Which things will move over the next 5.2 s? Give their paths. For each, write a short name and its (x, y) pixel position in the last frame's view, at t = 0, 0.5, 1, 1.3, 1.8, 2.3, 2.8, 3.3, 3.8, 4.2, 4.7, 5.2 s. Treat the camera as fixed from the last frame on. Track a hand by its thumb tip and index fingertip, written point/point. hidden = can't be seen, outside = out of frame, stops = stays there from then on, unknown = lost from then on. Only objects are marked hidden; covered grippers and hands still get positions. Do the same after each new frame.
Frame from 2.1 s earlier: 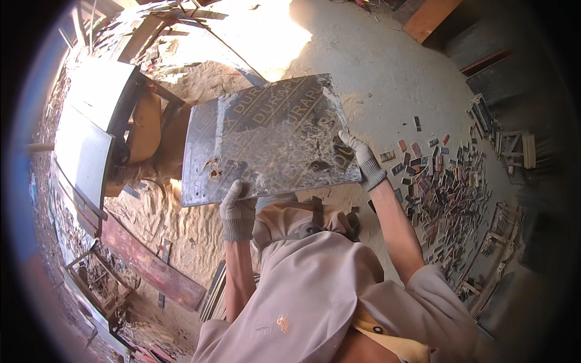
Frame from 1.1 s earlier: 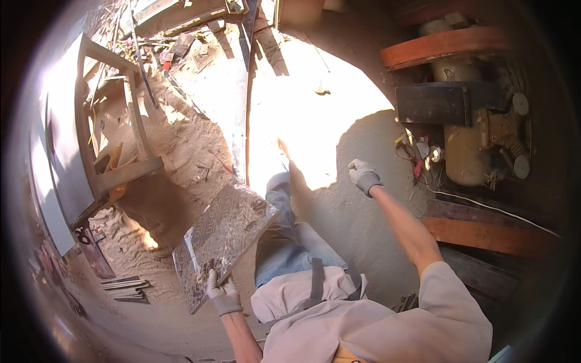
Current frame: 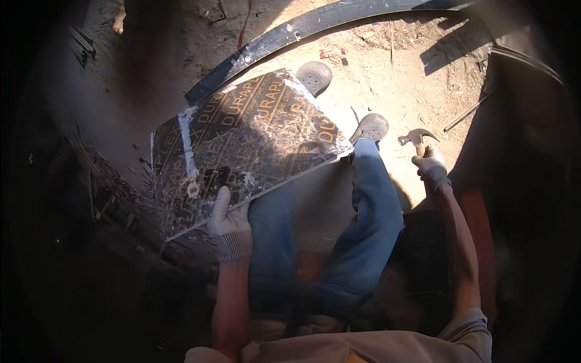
worn plywood panel: (245, 145) (136, 261) (41, 263) hidden hidden hidden hidden hidden hidden hidden hidden hidden
claw hammer with wooden handle: (420, 148) outside hidden hidden hidden hidden hidden hidden hidden hidden hidden hidden
left hand: (219, 192)/(223, 183) (149, 287)/(144, 271) (63, 286)/(60, 271) unknown
right hand: (414, 158)/(420, 156) outside unknown

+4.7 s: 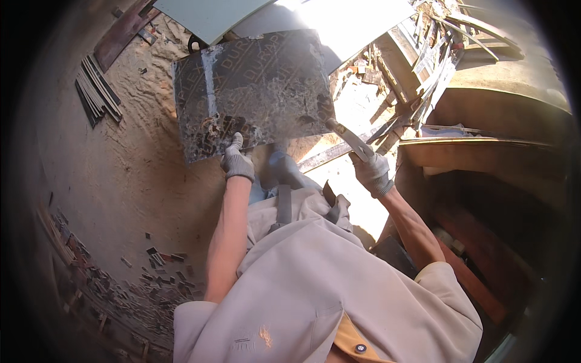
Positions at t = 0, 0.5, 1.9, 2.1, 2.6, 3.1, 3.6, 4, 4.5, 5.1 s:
worn plywood panel: (252, 91) (251, 89) (247, 101) (245, 102) (251, 94) (251, 100) (255, 99) (257, 98) (260, 93) (260, 103)
claw hammer with wooden handle: (356, 148) (336, 130) (308, 111) (317, 107) (346, 78) (361, 119) (348, 120) (344, 126) (395, 102) (346, 123)
left hand: (239, 132)/(233, 138) (241, 138)/(237, 142) (226, 133)/(224, 146) (223, 137)/(224, 151) (225, 130)/(226, 143) (228, 135)/(226, 152) (230, 133)/(229, 152) (231, 128)/(228, 148) (234, 126)/(231, 141) (240, 132)/(235, 143)
right hand: (350, 150)/(356, 143) (335, 148)/(344, 149) (321, 108)/(317, 102) (328, 95)/(330, 93) (346, 99)/(349, 96) (348, 126)/(353, 118) (345, 129)/(345, 133) (349, 129)/(341, 142) (386, 109)/(370, 120) (349, 122)/(351, 136)

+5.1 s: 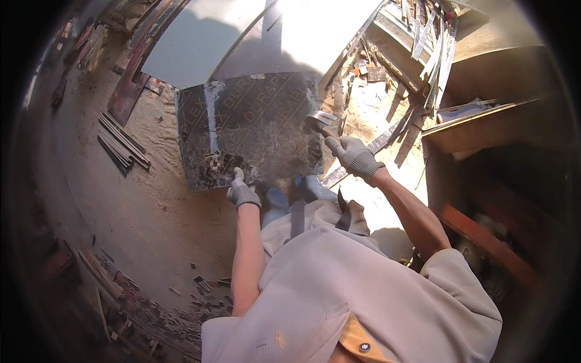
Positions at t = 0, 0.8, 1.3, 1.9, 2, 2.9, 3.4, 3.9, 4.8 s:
worn plywood panel: (250, 130) (244, 53) (239, 50) (253, 73) (247, 73) (259, 63) (265, 68) (268, 72) (262, 61)
claw hammer with wooden handle: (327, 134) (396, 127) (403, 154) (222, 39) (215, 35) (222, 2) (240, 25) (203, 40) (192, 35)
left hand: (237, 161)/(236, 170) (210, 78)/(160, 83) (180, 28)/(167, 53) (216, 93)/(222, 107) (208, 86)/(209, 96) (218, 24)/(210, 14) stops
right hand: (326, 133)/(337, 145) (383, 131)/(382, 141) (398, 170)/(405, 144) (224, 50)/(238, 45) (218, 27)/(231, 28) outside/(240, 2) (237, 19)/(246, 26) (185, 23)/(193, 27) (178, 36)/(193, 35)

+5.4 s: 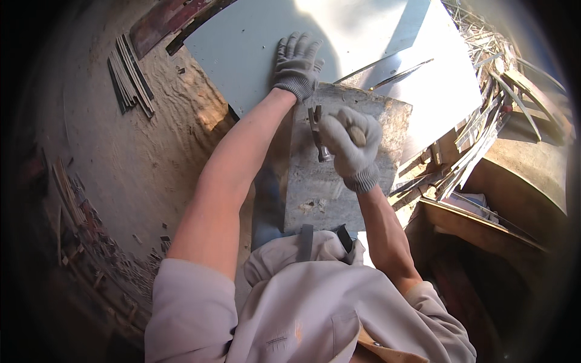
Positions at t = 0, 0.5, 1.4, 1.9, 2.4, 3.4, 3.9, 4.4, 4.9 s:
worn plywood panel: (345, 159) (347, 173) (93, 223) hidden hidden hidden hidden hidden hidden
claw hammer with wooden handle: (330, 133) (394, 250) (192, 257) (83, 142) (61, 94) (63, 56) (116, 79) stops
left hand: (320, 65)/(318, 45) (310, 182)/(282, 169) (100, 255)/(106, 248) (68, 217)/(72, 213) (47, 159)/(51, 157) unknown
right hand: (323, 121)/(343, 144) (389, 213)/(387, 219) (176, 233)/(177, 236) (122, 164)/(122, 160) (60, 87)/(63, 84) (70, 45)/(68, 47) unknown

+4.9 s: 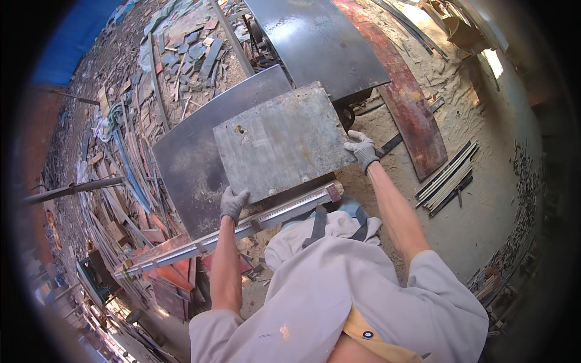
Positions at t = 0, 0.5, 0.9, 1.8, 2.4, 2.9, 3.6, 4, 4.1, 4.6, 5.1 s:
worn plywood panel: (283, 143) (280, 156) (285, 156) (280, 158) (271, 137) (256, 103) (248, 87) (241, 75) (239, 70) (234, 59) (223, 46)
narrow plywood strip: hidden hidden hidden hidden hidden hidden hidden hidden hidden (268, 35) (267, 22)
sliding metal saw table with ruler fence: (222, 154) (222, 154) (222, 154) (234, 160) (225, 141) (216, 112) (208, 96) (205, 84) (202, 80) (203, 70) (199, 54)
left hand: (247, 192)/(242, 188) (246, 209)/(242, 207) (243, 210)/(244, 205) (258, 200)/(241, 195) (244, 186)/(233, 177) (225, 148)/(216, 141) (215, 126)/(207, 120) (208, 110)/(202, 105) (205, 105)/(200, 101) (201, 94)/(197, 90) (195, 76)/(191, 72)
right hand: (345, 144)/(347, 132) (342, 157)/(343, 145) (347, 168)/(347, 155) (348, 169)/(347, 156) (346, 152)/(339, 140) (326, 114)/(321, 102) (314, 91)/(309, 81) (299, 75)/(296, 68) (296, 71)/(293, 63) (289, 61)/(287, 54) (292, 36)/(291, 32)

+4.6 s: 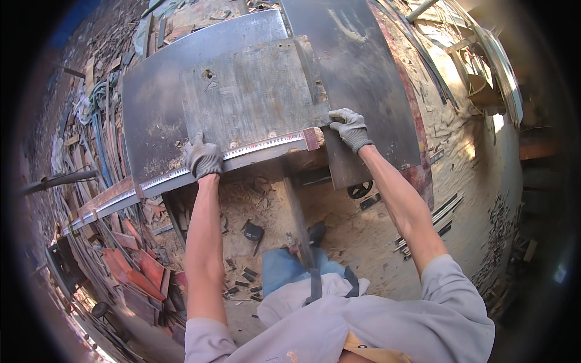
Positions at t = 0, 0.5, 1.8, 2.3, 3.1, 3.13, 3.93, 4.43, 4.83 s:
worn plywood panel: (254, 93) (245, 71) (282, 240) (282, 240) (289, 245) (288, 242) (304, 227) (303, 238) (296, 236)
narrow plywood strip: (312, 77) (312, 53) (367, 233) (359, 289) hidden hidden hidden hidden hidden
sliding metal saw table with ruler fence: (209, 95) (207, 71) (246, 239) stops
left hand: (206, 145)/(199, 133) (199, 116)/(193, 105) (342, 241)/(322, 208) (363, 296)/(359, 261) (247, 281)/(227, 272) (245, 281)/(220, 278) (266, 281)/(264, 281) (257, 297)/(259, 289) (285, 296)/(283, 291)
right hand: (331, 126)/(331, 114) (341, 88)/(341, 80) (396, 252)/(391, 278) (368, 325)/(357, 307) (379, 261)/(377, 214) (385, 249)/(385, 205) (370, 257)/(366, 258) (375, 267)/(370, 271) (360, 281)/(358, 278)

